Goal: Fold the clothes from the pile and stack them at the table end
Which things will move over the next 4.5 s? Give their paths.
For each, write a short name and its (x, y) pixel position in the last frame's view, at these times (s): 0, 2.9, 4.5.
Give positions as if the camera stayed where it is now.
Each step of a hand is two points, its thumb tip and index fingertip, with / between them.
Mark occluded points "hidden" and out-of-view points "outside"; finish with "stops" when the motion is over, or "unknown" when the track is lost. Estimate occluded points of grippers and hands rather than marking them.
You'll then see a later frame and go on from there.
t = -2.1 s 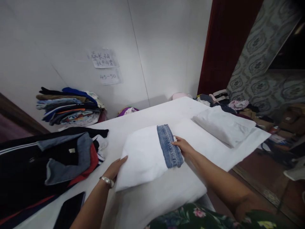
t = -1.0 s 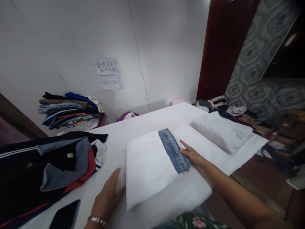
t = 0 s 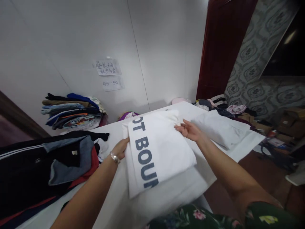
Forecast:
white sweatshirt with lettering and denim hem: (159, 149) (159, 153) (154, 153)
right hand: (182, 120)/(180, 125) (166, 131)/(169, 128) (178, 149)/(176, 143)

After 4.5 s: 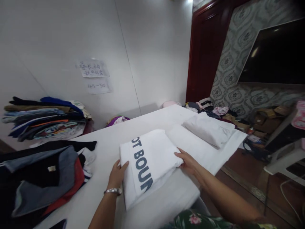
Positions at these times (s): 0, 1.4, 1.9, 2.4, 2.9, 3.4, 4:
left hand: (127, 161)/(120, 160) (132, 164)/(125, 160) (132, 163)/(126, 160) (134, 162)/(129, 159) stops
right hand: (175, 153)/(172, 147) (176, 158)/(169, 158) (175, 155)/(169, 154) (175, 158)/(169, 156) (178, 155)/(170, 156) (176, 158)/(168, 161) (174, 154)/(165, 157)

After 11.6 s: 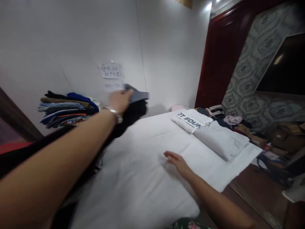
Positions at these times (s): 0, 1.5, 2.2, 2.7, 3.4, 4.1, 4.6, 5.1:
black jacket with white stripes and grey collar: (114, 127) (160, 165) (165, 176) (167, 171) (163, 135) (155, 149) (156, 156) (153, 169)
left hand: (142, 95)/(139, 101) (214, 210)/(206, 208) (153, 130)/(153, 130) (160, 129)/(158, 128) (117, 78)/(109, 80) unknown
right hand: (170, 156)/(167, 153) (193, 153)/(189, 156) (198, 145)/(198, 148) (191, 144)/(191, 144) (206, 100)/(202, 97) outside (167, 99)/(165, 95) (189, 160)/(186, 156)

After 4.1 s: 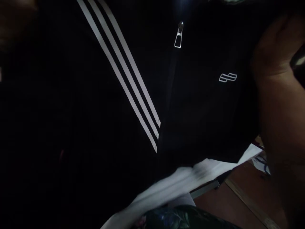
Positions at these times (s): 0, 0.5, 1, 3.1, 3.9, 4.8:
black jacket with white stripes and grey collar: (155, 134) (157, 145) (154, 155) (155, 157) (153, 152) (160, 150)
right hand: (282, 7)/(253, 16) (169, 96)/(168, 93) (185, 150)/(183, 147) (210, 151)/(208, 151) (175, 163)/(170, 165) (197, 158)/(194, 147)

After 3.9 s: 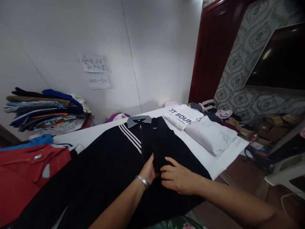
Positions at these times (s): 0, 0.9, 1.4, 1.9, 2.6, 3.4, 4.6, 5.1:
black jacket with white stripes and grey collar: (138, 169) (145, 170) (132, 170) (130, 170) (132, 176) (134, 176) stops
left hand: (154, 151)/(163, 155) (149, 105)/(149, 106) (130, 98)/(129, 93) (128, 110)/(127, 113) (150, 166)/(149, 161) (136, 150)/(135, 155) (146, 147)/(141, 142) (146, 147)/(141, 142)
right hand: (167, 185)/(161, 188) (193, 170)/(187, 154) (146, 184)/(138, 175) (148, 174)/(143, 169) (160, 136)/(159, 137) (157, 121)/(158, 120) (151, 125)/(152, 119) (149, 128)/(151, 124)

